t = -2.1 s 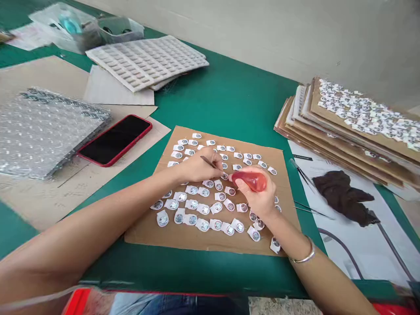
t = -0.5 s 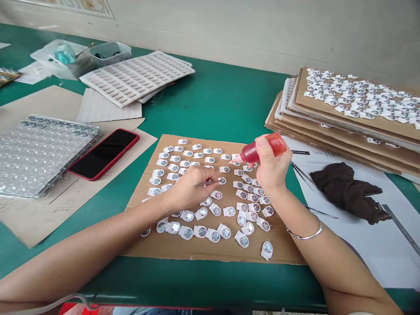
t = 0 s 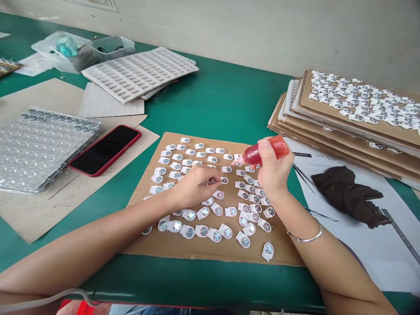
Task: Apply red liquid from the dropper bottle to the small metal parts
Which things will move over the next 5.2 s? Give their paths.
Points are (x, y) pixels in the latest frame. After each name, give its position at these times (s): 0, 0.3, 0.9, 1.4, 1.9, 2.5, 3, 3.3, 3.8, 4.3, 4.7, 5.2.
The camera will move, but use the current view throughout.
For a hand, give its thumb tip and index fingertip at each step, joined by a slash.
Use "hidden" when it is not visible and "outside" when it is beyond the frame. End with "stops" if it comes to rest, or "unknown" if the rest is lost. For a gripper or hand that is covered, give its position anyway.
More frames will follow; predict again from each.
red dropper bottle: (264, 151) (261, 152) (240, 162) (240, 163) (240, 162) (241, 161) (243, 161) (244, 162) (241, 161) (258, 185) (255, 186) (251, 186)
metal tweezers: (208, 183) (209, 187) (214, 210) (213, 211) (213, 211) (212, 210) (212, 211) (212, 211) (214, 190) (210, 182) stops
left hand: (220, 182)/(222, 187) (218, 185)/(218, 193) (218, 194)/(216, 203) (217, 194)/(215, 203) (217, 193)/(215, 203) (216, 193)/(215, 203) (218, 194)/(215, 202) (219, 194)/(215, 202) (219, 186)/(216, 195) (217, 183)/(219, 188) (218, 183)/(217, 190) (218, 183)/(216, 191)
right hand: (262, 141)/(258, 146) (257, 142)/(256, 149) (227, 161)/(234, 159) (227, 162)/(234, 159) (227, 160)/(235, 160) (229, 159)/(236, 159) (228, 160)/(237, 158) (229, 161)/(238, 158) (224, 167)/(235, 163) (246, 183)/(254, 174) (242, 184)/(249, 176) (240, 186)/(246, 177)

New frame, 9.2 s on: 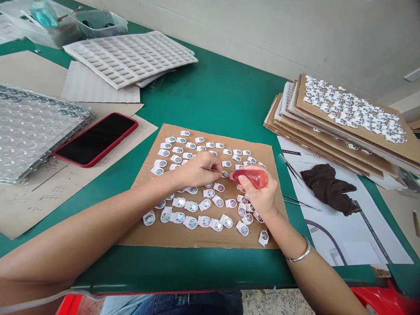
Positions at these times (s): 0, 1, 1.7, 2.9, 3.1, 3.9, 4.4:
red dropper bottle: (251, 178) (306, 164) (297, 166) (293, 168) (294, 167) (300, 167) (305, 167)
metal tweezers: (211, 170) (181, 132) (114, 145) (120, 146) (122, 146) (126, 147) (125, 149)
left hand: (217, 175)/(220, 179) (217, 142)/(209, 140) (145, 144)/(140, 145) (147, 151)/(143, 148) (146, 152)/(144, 149) (149, 152)/(147, 151) (151, 155)/(146, 153)
right hand: (240, 178)/(244, 170) (324, 159)/(307, 159) (313, 161)/(297, 162) (306, 155)/(290, 162) (307, 156)/(290, 162) (313, 157)/(297, 163) (318, 157)/(301, 163)

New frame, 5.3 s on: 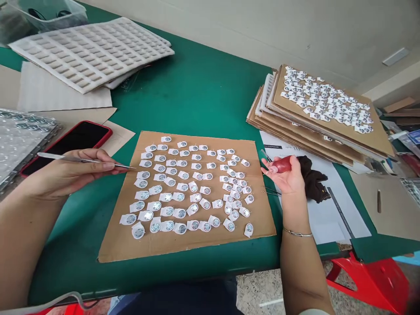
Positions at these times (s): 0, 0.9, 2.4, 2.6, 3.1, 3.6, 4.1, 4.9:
red dropper bottle: (282, 164) (289, 168) (217, 162) (213, 164) (204, 170) stops
metal tweezers: (85, 161) (101, 175) (174, 196) (174, 209) (177, 218) stops
left hand: (118, 161)/(115, 163) (131, 182)/(128, 179) (184, 192)/(188, 197) (183, 196)/(184, 204) (185, 198)/(183, 206) stops
right hand: (296, 156)/(280, 160) (302, 162)/(286, 163) (206, 156)/(211, 158) (201, 160)/(206, 161) (191, 171)/(199, 166) (189, 172)/(198, 168) (190, 171)/(198, 167) (192, 169)/(200, 166)

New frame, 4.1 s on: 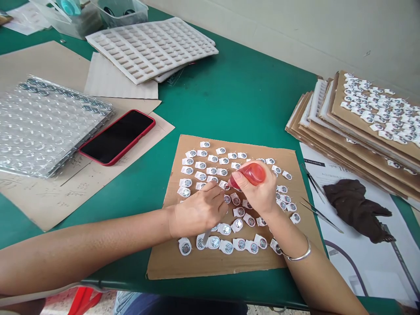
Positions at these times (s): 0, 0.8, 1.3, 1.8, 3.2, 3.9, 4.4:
red dropper bottle: (248, 176) (248, 175) (251, 173) (251, 174) (264, 199) (259, 200) (259, 202)
metal tweezers: (210, 222) (210, 224) (210, 223) (209, 221) (210, 186) stops
left hand: (221, 202)/(216, 209) (221, 201)/(215, 209) (221, 201)/(215, 209) (220, 201)/(215, 209) (219, 189)/(222, 193) stops
right hand: (233, 174)/(242, 171) (235, 172)/(243, 170) (236, 170)/(245, 170) (236, 172)/(246, 170) (250, 199)/(258, 187) (245, 199)/(255, 187) (245, 200)/(254, 189)

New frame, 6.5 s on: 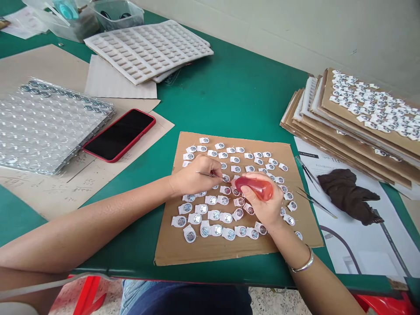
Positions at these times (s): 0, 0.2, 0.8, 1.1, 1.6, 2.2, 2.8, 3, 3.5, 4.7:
red dropper bottle: (254, 187) (264, 183) (282, 184) (281, 183) (259, 183) (253, 182) (252, 183) (252, 182) (254, 181) (275, 187)
metal tweezers: (210, 176) (210, 174) (212, 194) (212, 195) (210, 218) (209, 228) (209, 228) (209, 228) (209, 227) (210, 198)
left hand: (218, 179)/(223, 183) (219, 179)/(222, 182) (223, 194)/(222, 200) (222, 195)/(222, 201) (223, 205)/(218, 214) (223, 206)/(217, 214) (222, 207)/(216, 214) (222, 206)/(216, 214) (222, 206)/(215, 215) (221, 197)/(222, 206)
right hand: (242, 187)/(246, 177) (258, 180)/(258, 173) (281, 177)/(274, 174) (280, 177)/(273, 174) (246, 180)/(251, 177) (240, 181)/(246, 177) (241, 180)/(246, 177) (241, 179)/(247, 177) (243, 177)/(249, 175) (255, 187)/(265, 176)

